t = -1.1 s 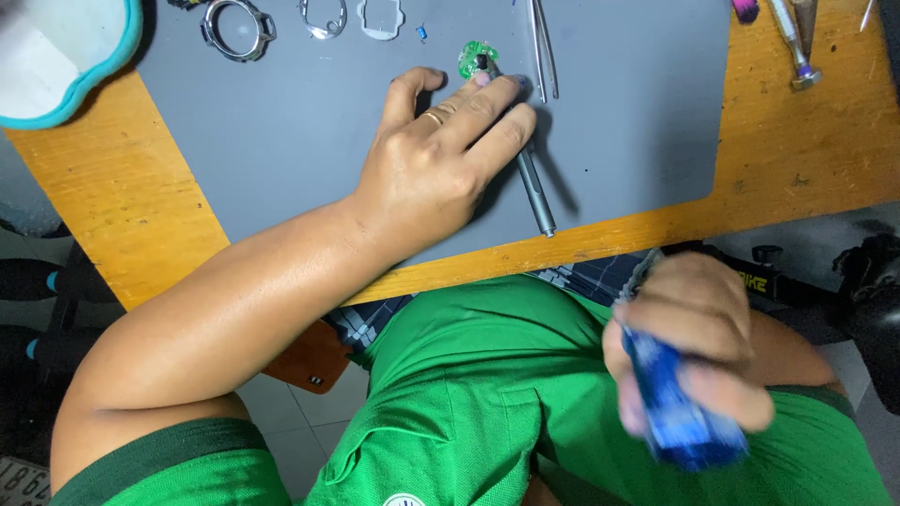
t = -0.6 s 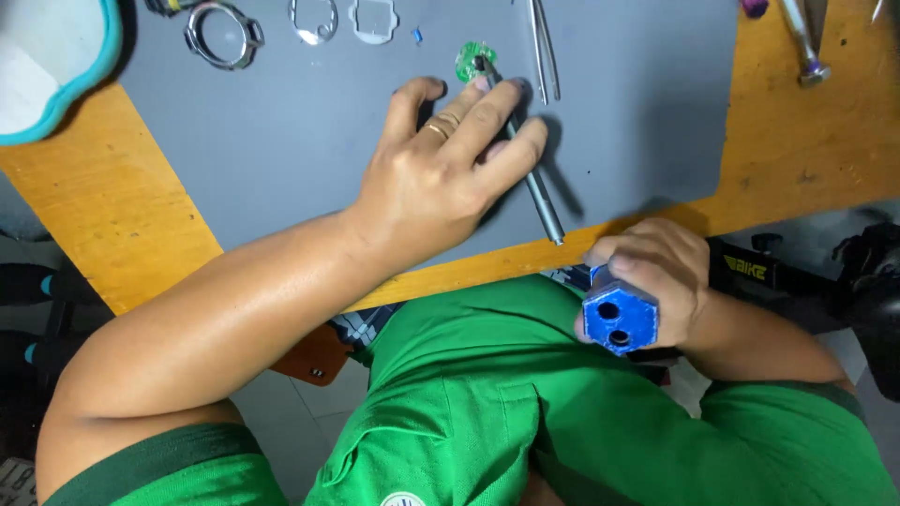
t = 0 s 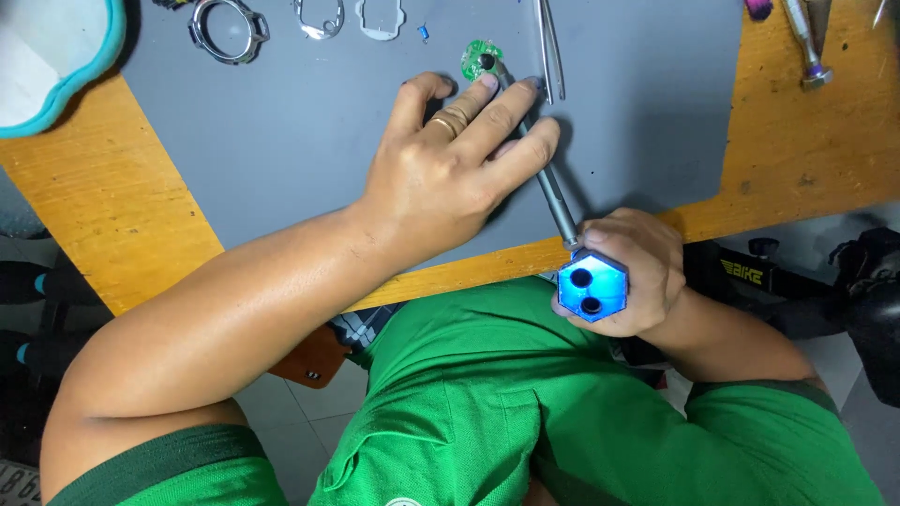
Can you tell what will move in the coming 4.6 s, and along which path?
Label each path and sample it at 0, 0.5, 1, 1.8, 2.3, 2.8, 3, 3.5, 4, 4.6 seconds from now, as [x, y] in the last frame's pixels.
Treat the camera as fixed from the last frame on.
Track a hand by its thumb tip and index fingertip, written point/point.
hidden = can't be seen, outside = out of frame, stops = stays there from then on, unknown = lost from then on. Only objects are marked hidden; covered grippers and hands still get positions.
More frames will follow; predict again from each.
blue hexagonal hand tool: [592, 284] [586, 282] [551, 246] [575, 331] [590, 333] [587, 327] [587, 323] [584, 316] [610, 326] [612, 340]
grey pen-shaped metal tool: [536, 155] [533, 155] [517, 127] [528, 157] [526, 158] [526, 159] [519, 148] [521, 152] stops
left hand: [510, 137]/[544, 130] [504, 132]/[539, 130] [487, 123]/[535, 125] [491, 135]/[535, 136] [500, 139]/[538, 139] [500, 138]/[532, 135] [491, 132]/[528, 130] [496, 135]/[533, 132] [477, 125]/[532, 126] [477, 136]/[530, 138]
right hand: [551, 300]/[596, 236] [548, 299]/[592, 233] [557, 367]/[589, 323] [543, 357]/[570, 285] [545, 352]/[585, 286] [545, 351]/[581, 278] [545, 349]/[582, 274] [543, 346]/[577, 267] [589, 354]/[640, 300] [558, 350]/[614, 293]

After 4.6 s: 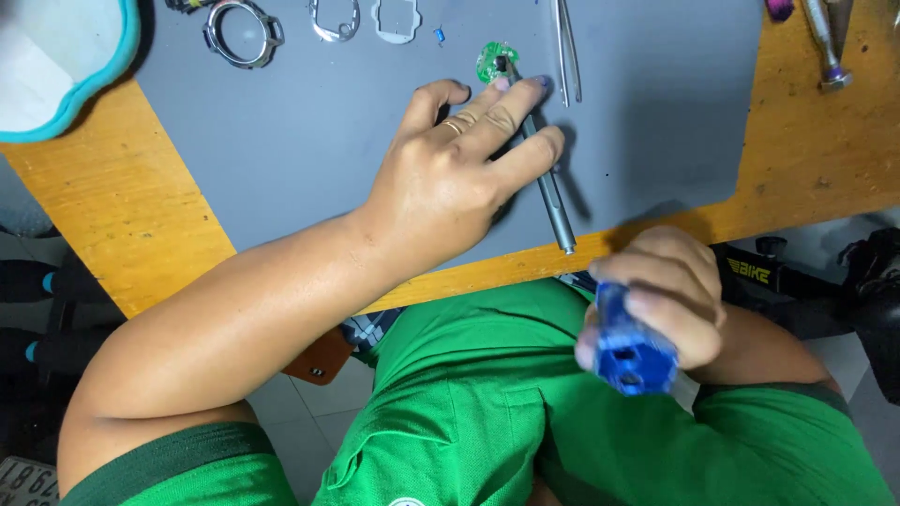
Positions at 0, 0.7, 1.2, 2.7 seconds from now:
blue hexagonal hand tool: [630, 344] [667, 348] [629, 301] [583, 272]
left hand: [494, 138]/[548, 139] [511, 125]/[556, 122] [515, 137]/[554, 137] [525, 151]/[560, 139]
right hand: [574, 354]/[633, 298] [620, 352]/[671, 293] [583, 337]/[621, 253] [562, 232]/[556, 209]

